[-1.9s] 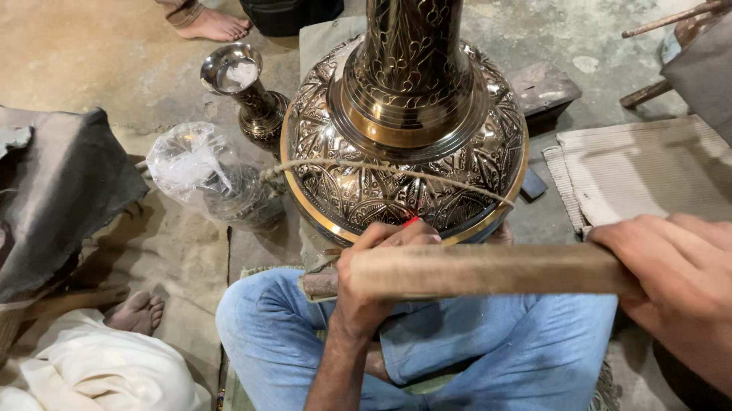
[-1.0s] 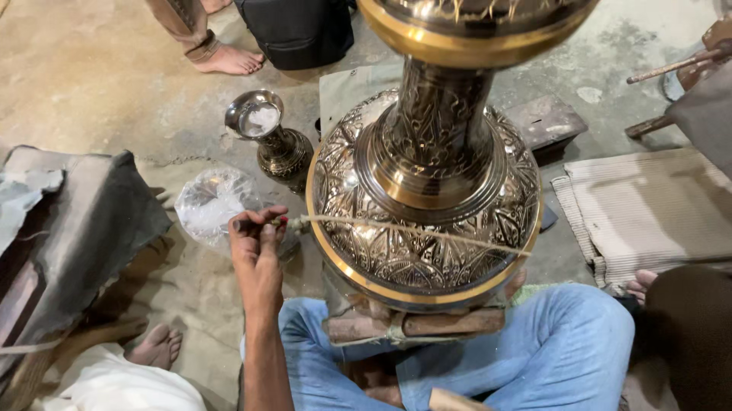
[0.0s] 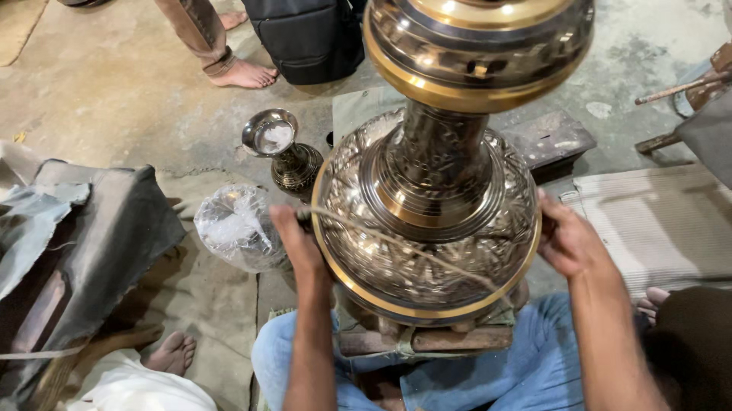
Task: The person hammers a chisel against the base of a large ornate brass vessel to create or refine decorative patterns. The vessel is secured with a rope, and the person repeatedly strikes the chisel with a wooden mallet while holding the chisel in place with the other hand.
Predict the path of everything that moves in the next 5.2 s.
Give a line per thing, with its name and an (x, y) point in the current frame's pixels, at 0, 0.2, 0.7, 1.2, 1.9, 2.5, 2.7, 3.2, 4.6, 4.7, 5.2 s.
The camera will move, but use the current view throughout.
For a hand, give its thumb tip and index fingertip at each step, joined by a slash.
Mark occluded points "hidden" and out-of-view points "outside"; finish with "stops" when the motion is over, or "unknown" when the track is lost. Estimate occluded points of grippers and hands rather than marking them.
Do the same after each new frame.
wooden stick mallet: outside outside outside outside outside outside outside (615, 373) (652, 302) (582, 301) (628, 303)
small metal chisel with red tip: (282, 235) (281, 232) (277, 225) hidden hidden (286, 246) (345, 247) (478, 237) (483, 253) (483, 255) (484, 264)
large ornate brass vase: (435, 177) (419, 180) (420, 180) (420, 175) (432, 177) stops
thin beige rope: (403, 247) (389, 262) (411, 263) (411, 240) (430, 242) (423, 221) stops
left hand: (273, 208)/(297, 213) (271, 182)/(301, 191) (282, 209)/(292, 218) (278, 241)/(293, 234) (296, 185)/(305, 185) (295, 237)/(291, 216) (361, 253)/(353, 223) (471, 261)/(478, 213) (453, 272)/(475, 240) (443, 279)/(475, 247) (436, 284)/(473, 256)
right hand: (539, 188)/(512, 191) (536, 232)/(515, 223) (576, 249)/(571, 251) (547, 176)/(532, 183) (573, 272)/(570, 271) (561, 371)/(560, 365) (570, 395)/(571, 384) (595, 401)/(601, 376) (588, 320)/(607, 311) (585, 316)/(604, 309) (584, 322)/(600, 302)

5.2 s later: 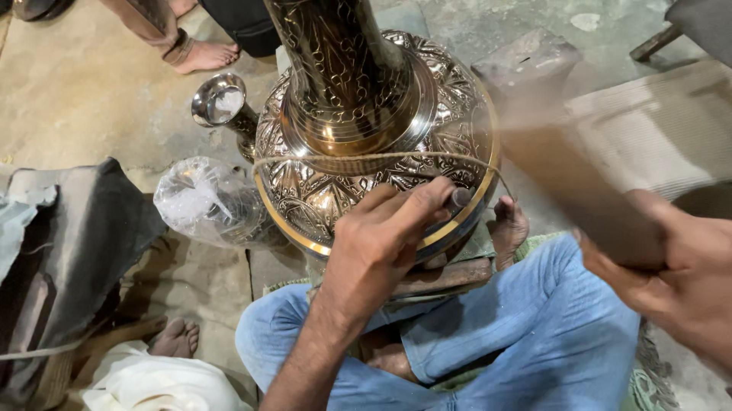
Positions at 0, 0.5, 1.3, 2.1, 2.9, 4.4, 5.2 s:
wooden stick mallet: (578, 188) (510, 226) (513, 242) (505, 324) (475, 166) (387, 245) (407, 241)
small metal chisel with red tip: (456, 200) hidden hidden (419, 237) (356, 215) hidden (363, 275)
left hand: (412, 231)/(441, 192) (408, 244)/(422, 225) (416, 256)/(421, 245) (421, 249)/(425, 224) (379, 218)/(342, 205) (388, 234)/(350, 219) (388, 238)/(354, 219)
right hand: (582, 249)/(597, 226) (579, 258)/(586, 228) (585, 265)/(588, 219) (580, 271)/(581, 234) (576, 215)/(586, 167) (513, 197)/(528, 188) (514, 200)/(518, 188)

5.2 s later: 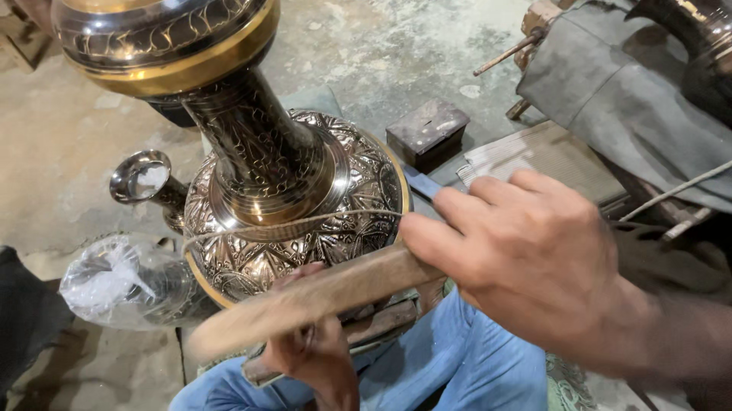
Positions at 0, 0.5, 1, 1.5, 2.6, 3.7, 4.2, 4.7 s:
wooden stick mallet: (337, 291) (303, 326) (313, 328) (363, 297) (374, 330) (485, 248) (595, 272) (538, 288)
small metal chisel with red tip: (307, 331) (308, 308) (309, 285) hidden (326, 298) (198, 296) (304, 255) (363, 269)
left hand: (328, 290)/(293, 276) (336, 299)/(296, 273) (329, 295)/(306, 283) (349, 300)/(323, 273) (342, 300)/(335, 275) (236, 288)/(213, 279) (300, 275)/(297, 244) (317, 284)/(352, 248)
right hand: (426, 242)/(426, 233) (445, 254)/(439, 237) (438, 251)/(425, 234) (453, 255)/(452, 242) (470, 257)/(467, 252) (500, 277)/(506, 262) (521, 324)/(536, 320) (518, 362)/(526, 334)

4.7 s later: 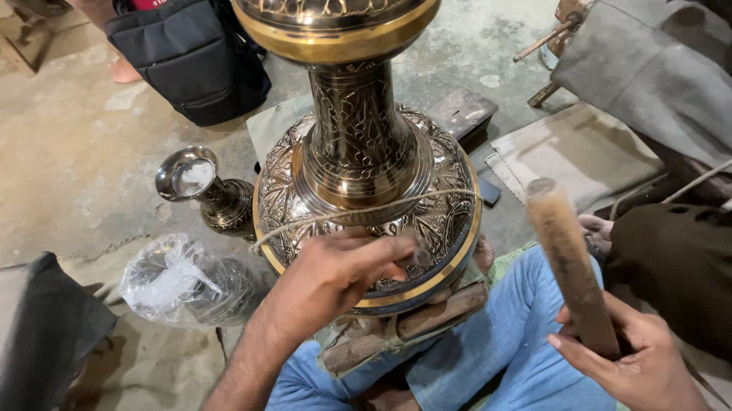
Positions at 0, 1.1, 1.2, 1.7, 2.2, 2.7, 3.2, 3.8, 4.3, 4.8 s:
wooden stick mallet: (574, 272) (560, 248) (581, 243) (497, 263) (504, 265) (455, 257) (445, 272) (451, 314) (391, 315) (390, 318)
small metal chisel with red tip: (416, 258) (422, 254) (426, 257) (417, 258) (407, 259) hidden hidden (385, 278) (368, 285) (354, 290)
left hand: (368, 275)/(407, 237) (372, 272)/(418, 236) (374, 274)/(419, 238) (378, 269)/(409, 244) (369, 278)/(395, 254) (367, 278)/(380, 261) (366, 298)/(380, 256) (369, 292)/(379, 261) (365, 299)/(362, 270) (363, 300)/(364, 281)
right hand: (559, 345)/(564, 317) (563, 289)/(578, 268) (561, 288)/(578, 271) (546, 302)/(550, 270) (543, 297)/(543, 261) (537, 284)/(539, 247) (541, 272)/(535, 239) (539, 288)/(529, 256) (530, 288)/(513, 264) (523, 285)/(500, 259)

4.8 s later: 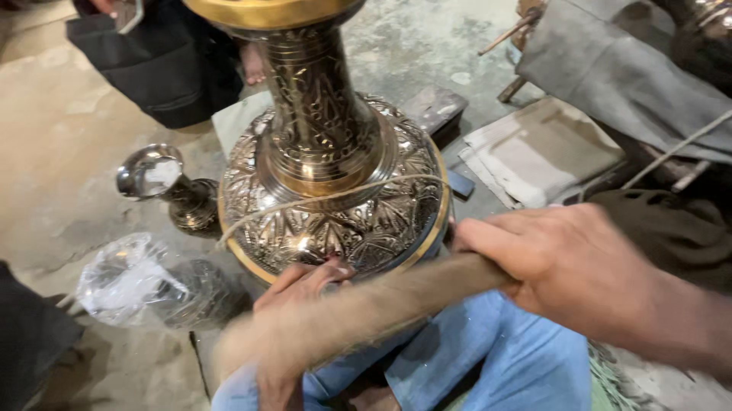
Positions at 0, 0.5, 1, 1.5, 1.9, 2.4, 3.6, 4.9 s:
wooden stick mallet: (366, 311) (375, 343) (337, 211) (327, 225) (333, 236) (330, 258) (340, 297) (363, 295)
small metal chisel with red tip: (332, 287) (338, 291) (304, 256) (314, 290) (315, 299) (315, 308) hidden hidden
left hand: (342, 296)/(342, 276) (341, 293)/(337, 269) (324, 262)/(297, 249) (337, 259)/(316, 247) (334, 265)/(319, 258) (332, 276)/(320, 265) (332, 282)/(333, 265) (340, 293)/(341, 274)
right hand: (495, 271)/(471, 245) (493, 268)/(479, 248) (452, 229)/(451, 175) (462, 206)/(434, 157) (437, 186)/(418, 165) (468, 200)/(451, 180) (476, 213)/(467, 194) (489, 275)/(474, 226)

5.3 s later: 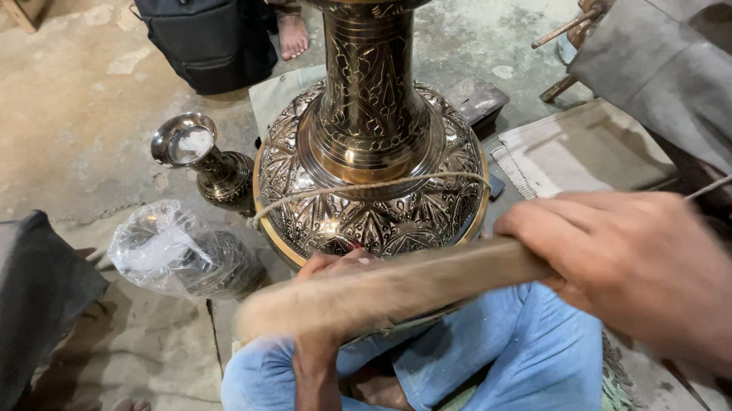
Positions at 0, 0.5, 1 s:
wooden stick mallet: (395, 285) (384, 309) (412, 285)
left hand: (367, 276)/(365, 266) (370, 287)/(367, 267) (356, 289)/(358, 265)
right hand: (524, 271)/(515, 230) (521, 283)/(506, 237) (525, 273)/(514, 244)

